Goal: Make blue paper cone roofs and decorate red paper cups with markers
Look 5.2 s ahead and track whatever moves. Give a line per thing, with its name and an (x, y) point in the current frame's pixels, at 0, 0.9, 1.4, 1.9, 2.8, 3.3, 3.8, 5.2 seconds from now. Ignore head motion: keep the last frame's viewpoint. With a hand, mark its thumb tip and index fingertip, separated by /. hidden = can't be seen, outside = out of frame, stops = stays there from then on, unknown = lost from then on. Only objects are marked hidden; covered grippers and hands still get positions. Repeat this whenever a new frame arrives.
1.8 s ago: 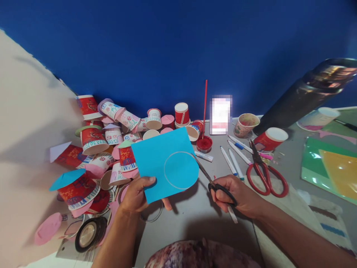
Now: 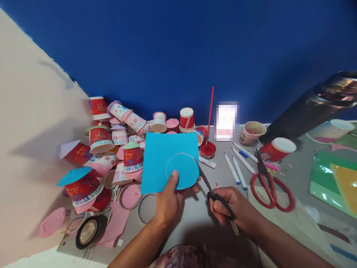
blue paper sheet with traced circle: (170, 162) (172, 164) (173, 164) (174, 164) (176, 165) (177, 163) (179, 162) (183, 163)
left hand: (178, 171)/(191, 176) (179, 172)/(191, 176) (180, 173)/(191, 175) (181, 175)/(191, 176) (186, 176)/(190, 184) (184, 174)/(195, 180) (182, 175)/(192, 174) (184, 176)/(184, 176)

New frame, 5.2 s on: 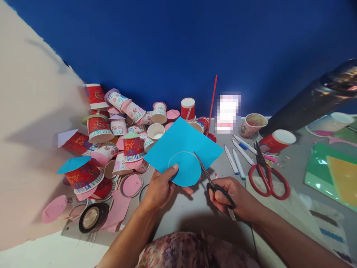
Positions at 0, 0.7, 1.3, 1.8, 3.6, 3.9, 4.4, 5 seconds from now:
blue paper sheet with traced circle: (184, 152) (184, 154) (185, 154) (185, 154) (185, 155) (184, 155) (185, 158) (183, 160)
left hand: (184, 165)/(184, 165) (186, 167)/(188, 171) (184, 167)/(189, 166) (185, 167)/(189, 176) (179, 166)/(183, 159) (178, 165)/(180, 161) (180, 167)/(181, 166) (180, 169)/(182, 166)
right hand: (212, 193)/(216, 204) (214, 195)/(217, 204) (214, 196)/(216, 203) (215, 196)/(217, 203) (212, 198)/(220, 206) (211, 198)/(218, 205) (211, 199)/(218, 206) (209, 202)/(215, 206)

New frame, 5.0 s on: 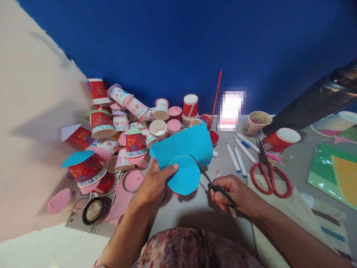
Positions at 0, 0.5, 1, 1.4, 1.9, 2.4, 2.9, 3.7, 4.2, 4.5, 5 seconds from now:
blue paper sheet with traced circle: (185, 156) (188, 159) (188, 160) (189, 160) (188, 161) (189, 161) (189, 162) stops
right hand: (210, 197)/(216, 202) (211, 199)/(217, 203) (213, 198)/(218, 203) (214, 197)/(219, 205) (214, 199)/(218, 205) (212, 199)/(219, 206) (212, 202)/(219, 206) (211, 202)/(219, 207) (212, 202)/(218, 207) (215, 203)/(218, 208) (217, 203)/(219, 207)

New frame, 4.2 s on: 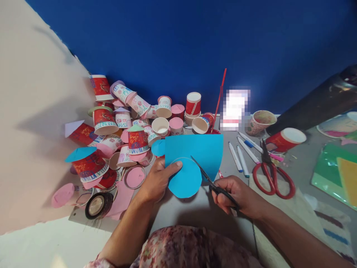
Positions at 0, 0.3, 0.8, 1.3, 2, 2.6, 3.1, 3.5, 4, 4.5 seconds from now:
blue paper sheet with traced circle: (192, 161) (192, 161) (192, 163) (193, 164) (194, 164) (193, 165) (193, 167) (192, 167) (191, 170) (191, 171)
left hand: (183, 162)/(187, 156) (184, 163)/(187, 155) (184, 163)/(189, 156) (184, 165)/(189, 162) (185, 162)/(188, 161) (184, 163)/(187, 164) (185, 165)/(187, 170) (184, 166)/(185, 171) (186, 169)/(186, 177) (189, 171)/(185, 180)
right hand: (213, 201)/(219, 205) (216, 202)/(219, 206) (218, 201)/(220, 205) (216, 202)/(220, 207) (216, 201)/(221, 207) (215, 202)/(221, 208) (216, 205)/(221, 208) (215, 204)/(222, 208) (216, 206)/(222, 210) (216, 208)/(220, 211)

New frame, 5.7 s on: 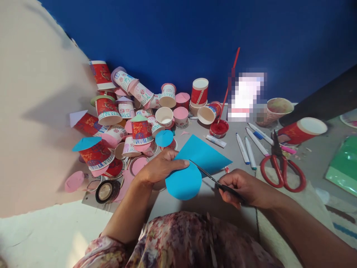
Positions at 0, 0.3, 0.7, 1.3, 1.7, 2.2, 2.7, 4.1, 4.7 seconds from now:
blue paper sheet with traced circle: (194, 165) (192, 162) (189, 159) (188, 161) (188, 163) (187, 169) (186, 172) stops
left hand: (193, 164)/(189, 171) (192, 163)/(190, 169) (188, 157)/(186, 166) (187, 158)/(184, 167) (188, 160)/(185, 168) (190, 166)/(189, 171) stops

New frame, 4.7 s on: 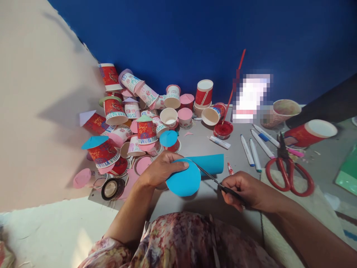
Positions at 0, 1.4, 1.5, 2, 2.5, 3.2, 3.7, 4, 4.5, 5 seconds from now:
blue paper sheet with traced circle: (192, 173) (192, 181) (192, 181) (193, 180) (192, 181) (192, 181) (192, 181) (192, 182) (192, 181) (191, 184)
left hand: (193, 165)/(190, 172) (195, 172)/(192, 179) (196, 172)/(192, 178) (196, 172)/(192, 178) (195, 174)/(190, 181) (195, 174)/(188, 183) (194, 172)/(191, 179) (195, 174)/(192, 180) (193, 172)/(191, 176) (192, 175)/(190, 181)
right hand: (220, 198)/(230, 203) (221, 201)/(232, 210) (221, 201)/(231, 210) (221, 201)/(232, 210) (221, 200)/(231, 209) (223, 201)/(236, 204) (219, 200)/(231, 207) (220, 200)/(233, 206) (221, 199)/(233, 205) (222, 202)/(238, 203)

